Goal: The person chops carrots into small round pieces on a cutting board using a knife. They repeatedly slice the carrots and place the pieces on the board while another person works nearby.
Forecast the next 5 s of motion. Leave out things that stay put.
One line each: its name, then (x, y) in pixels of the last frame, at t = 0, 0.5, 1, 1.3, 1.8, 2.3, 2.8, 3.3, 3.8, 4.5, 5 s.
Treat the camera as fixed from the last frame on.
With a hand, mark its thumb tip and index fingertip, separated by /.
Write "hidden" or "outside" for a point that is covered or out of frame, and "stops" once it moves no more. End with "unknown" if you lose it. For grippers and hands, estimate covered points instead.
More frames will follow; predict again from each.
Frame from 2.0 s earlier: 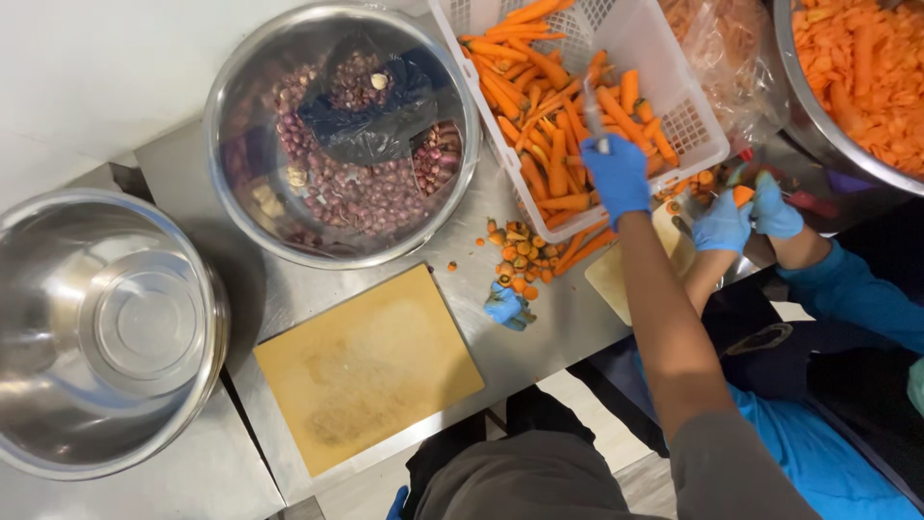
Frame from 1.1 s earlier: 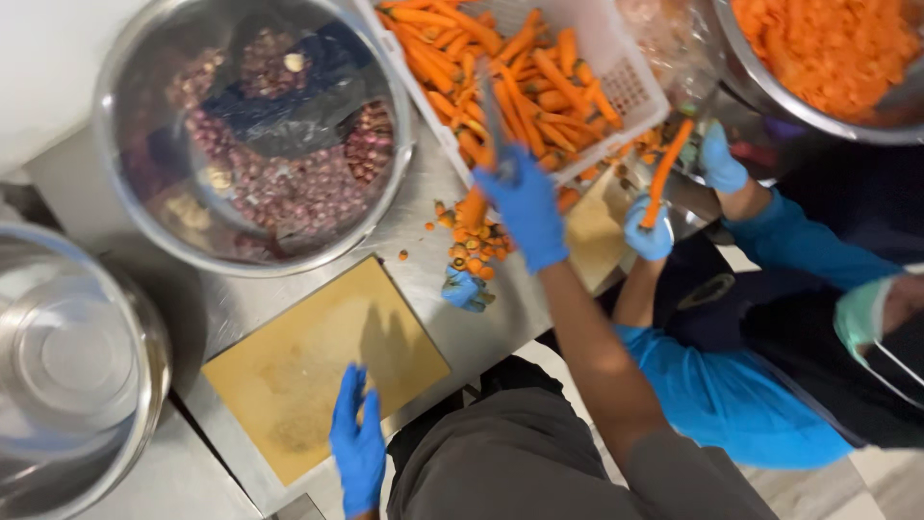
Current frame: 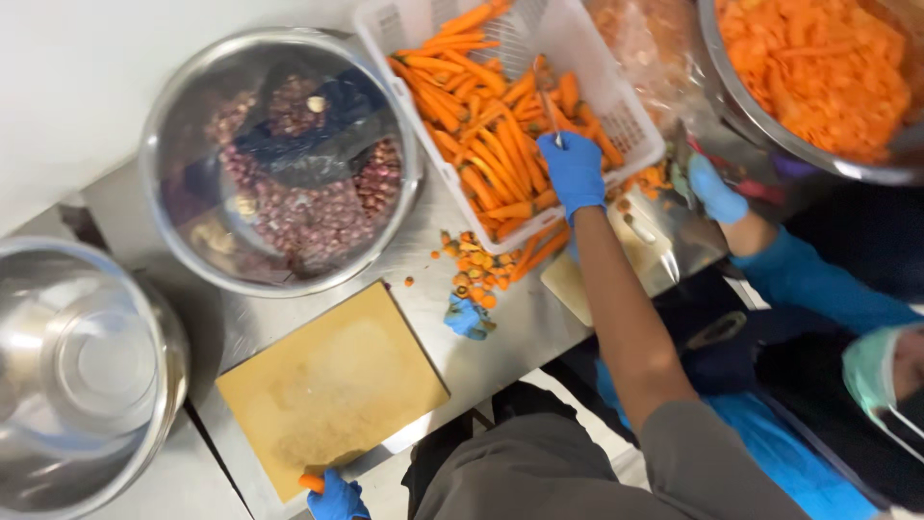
steel kitchen knife: (552, 116) (495, 128) (479, 200) (465, 262) (375, 323) (337, 407) (314, 415) (322, 432) (328, 439) (328, 425) (336, 433)
orange carrot: (315, 484) (344, 472) (344, 441) (330, 435) (305, 403) (291, 440) (291, 427) (294, 444) (305, 434) (306, 423) (307, 426)
tapered carrot with knobby top: hidden hidden (528, 138) (452, 297) (390, 326) (380, 364) stops
left hand: (327, 457)/(329, 462) (349, 446)/(357, 454) (352, 438)/(357, 431) (323, 439)/(330, 413) (313, 405)/(301, 390) (300, 443)/(287, 429) (299, 432)/(287, 416) (303, 441)/(292, 426) (313, 437)/(307, 424) (317, 426)/(306, 415) (319, 429)/(310, 416)
right hand: (542, 141)/(547, 149) (509, 145)/(514, 144) (516, 150)/(538, 153) (461, 303)/(470, 281) (403, 324)/(406, 300) (378, 418)/(383, 426) (355, 426)/(365, 428) (356, 438)/(365, 442) (362, 440)/(373, 442) (361, 426)/(375, 428) (372, 428)/(380, 423)

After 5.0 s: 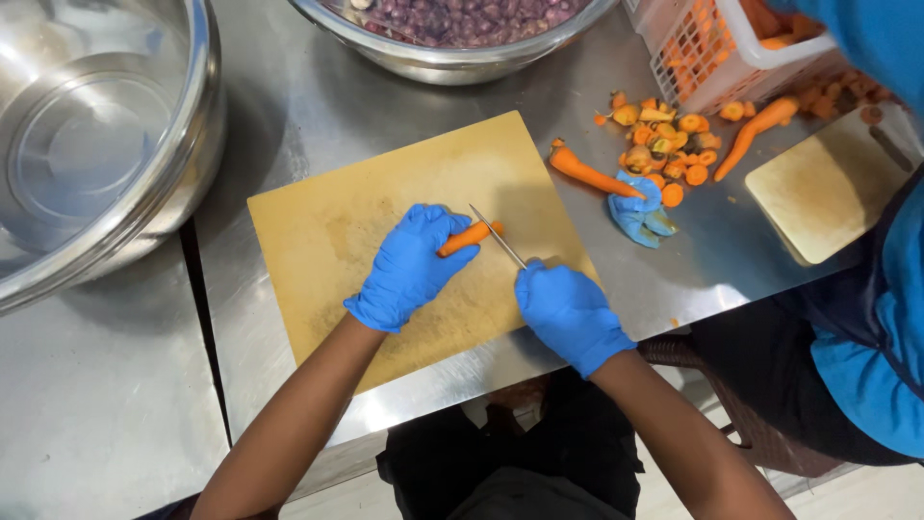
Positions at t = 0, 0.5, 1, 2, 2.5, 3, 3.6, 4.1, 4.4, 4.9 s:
steel kitchen knife: (508, 248) (566, 208) (568, 195) (519, 178) (519, 178) (519, 178) (519, 178) (518, 173) (541, 187) (513, 230)
orange carrot: (456, 243) (452, 219) (445, 235) (447, 230) (453, 244) (452, 253) (457, 224) (457, 229) (459, 228) (471, 232)
left hand: (471, 252)/(466, 227) (464, 240)/(462, 219) (459, 256)/(461, 231) (457, 245)/(455, 224) (457, 255)/(454, 227) (455, 268)/(449, 239) (460, 233)/(447, 217) (462, 242)/(447, 226) (466, 241)/(457, 215) (476, 243)/(485, 206)
right hand: (529, 283)/(537, 284) (574, 241)/(584, 248) (572, 218)/(591, 236) (647, 316)/(664, 289) (612, 260)/(624, 238) (615, 263)/(627, 241) (632, 303)/(641, 275) (540, 225)/(544, 186) (552, 234)/(568, 217) (528, 281)/(542, 289)

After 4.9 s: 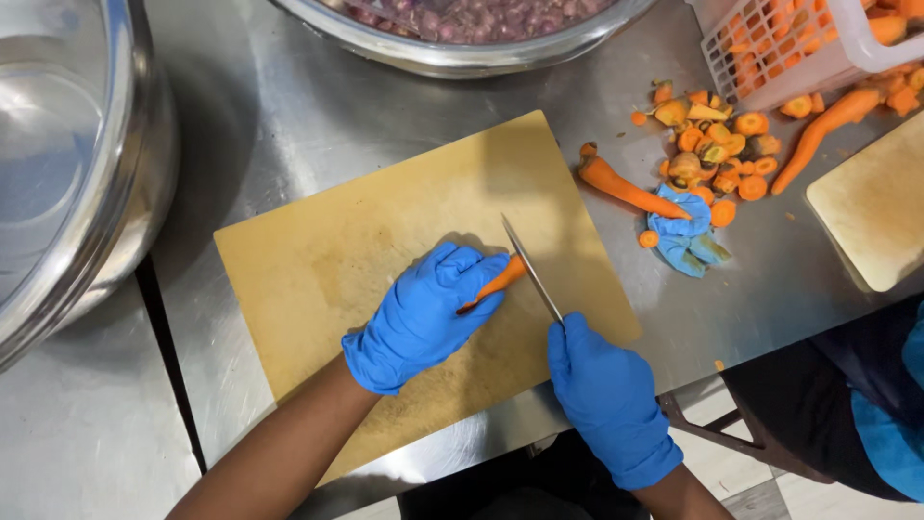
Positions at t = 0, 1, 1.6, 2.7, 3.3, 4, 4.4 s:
steel kitchen knife: (540, 285) (537, 285) (531, 280) (488, 288) (487, 291) (488, 282) (501, 299)
orange carrot: (488, 287) (489, 289) (488, 288) (444, 303) stops
left hand: (493, 299)/(505, 257) (493, 300)/(505, 264) (495, 299)/(506, 263) (455, 314)/(459, 277) (457, 314)/(457, 284) stops
right hand: (556, 333)/(571, 341) (551, 334)/(567, 340) (547, 326)/(561, 332) (518, 329)/(535, 334) (516, 332)/(533, 337) (523, 328)/(540, 333) (533, 341)/(551, 344)

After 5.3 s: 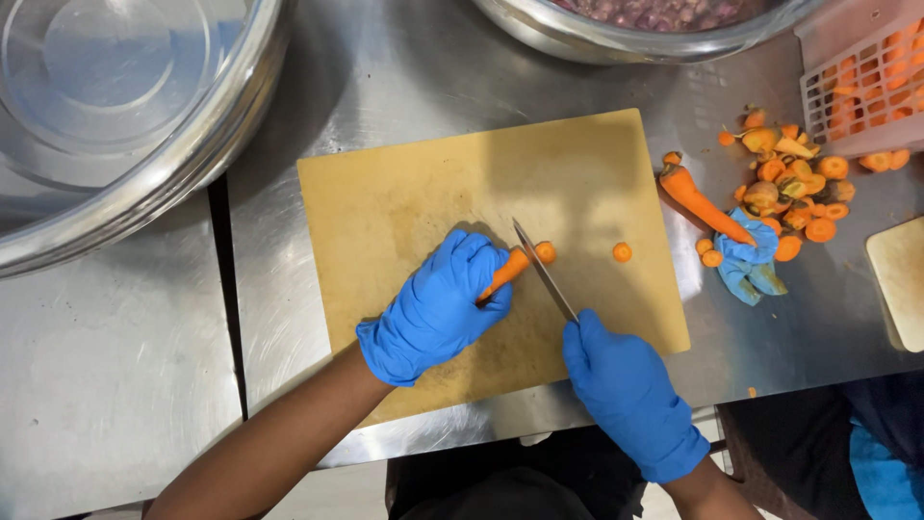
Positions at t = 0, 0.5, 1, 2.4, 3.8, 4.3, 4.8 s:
steel kitchen knife: (552, 285) (537, 276) (548, 288) (543, 287) (550, 285) (532, 274) (545, 291)
right hand: (569, 334)/(584, 338) (557, 319)/(573, 325) (565, 337)/(580, 340) (559, 338)/(574, 336) (565, 338)/(577, 332) (549, 319)/(565, 323) (563, 342)/(567, 331)

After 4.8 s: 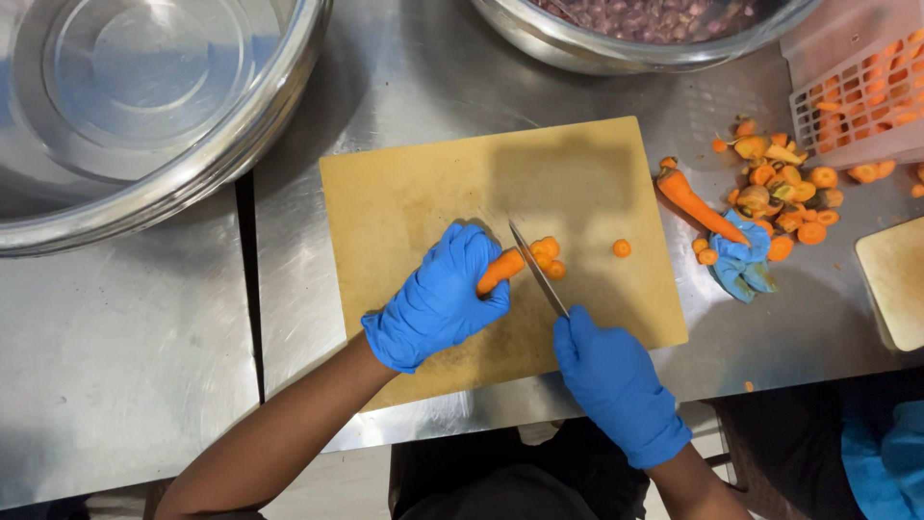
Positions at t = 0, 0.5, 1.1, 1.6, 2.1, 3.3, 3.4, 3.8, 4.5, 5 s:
steel kitchen knife: (546, 283) (542, 282) (533, 281) (541, 284) (522, 267) (524, 270) (520, 270) (544, 288) (529, 278) (539, 291)
right hand: (562, 333)/(567, 322) (558, 330)/(572, 329) (552, 320)/(569, 323) (557, 332)/(573, 336) (543, 309)/(559, 314) (540, 314)/(556, 319) (537, 309)/(556, 317) (561, 338)/(575, 338) (547, 326)/(561, 326) (556, 339)/(573, 343)

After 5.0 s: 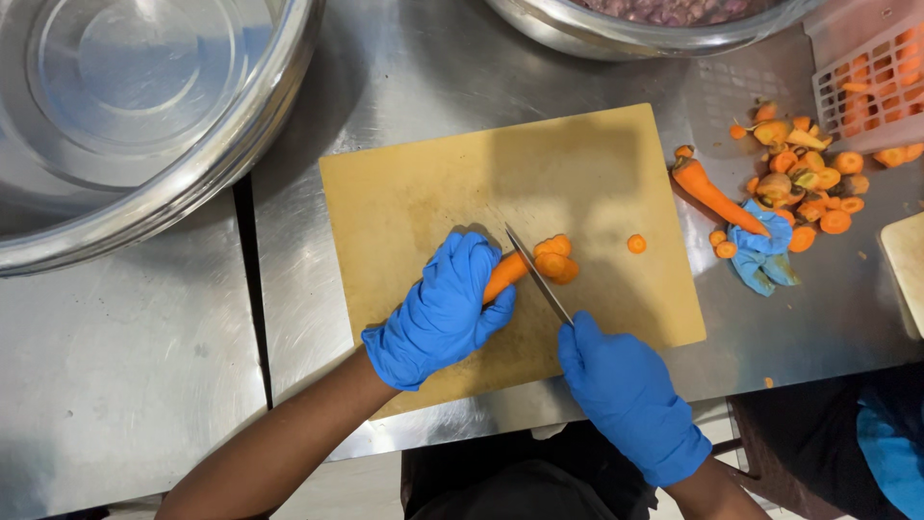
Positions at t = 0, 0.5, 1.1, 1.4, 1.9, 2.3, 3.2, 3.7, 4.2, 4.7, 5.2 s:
steel kitchen knife: (546, 289) (535, 281) (548, 295) (531, 271) (546, 284) (541, 284) (540, 290) (535, 286) (546, 291) (546, 287) (524, 266)
right hand: (564, 337)/(581, 341) (555, 323)/(572, 326) (566, 341)/(581, 340) (549, 318)/(564, 321) (563, 335)/(580, 336) (556, 332)/(573, 337) (556, 339)/(572, 340) (552, 335)/(567, 336) (566, 337)/(581, 339) (563, 340)/(579, 338) (541, 309)/(556, 312)

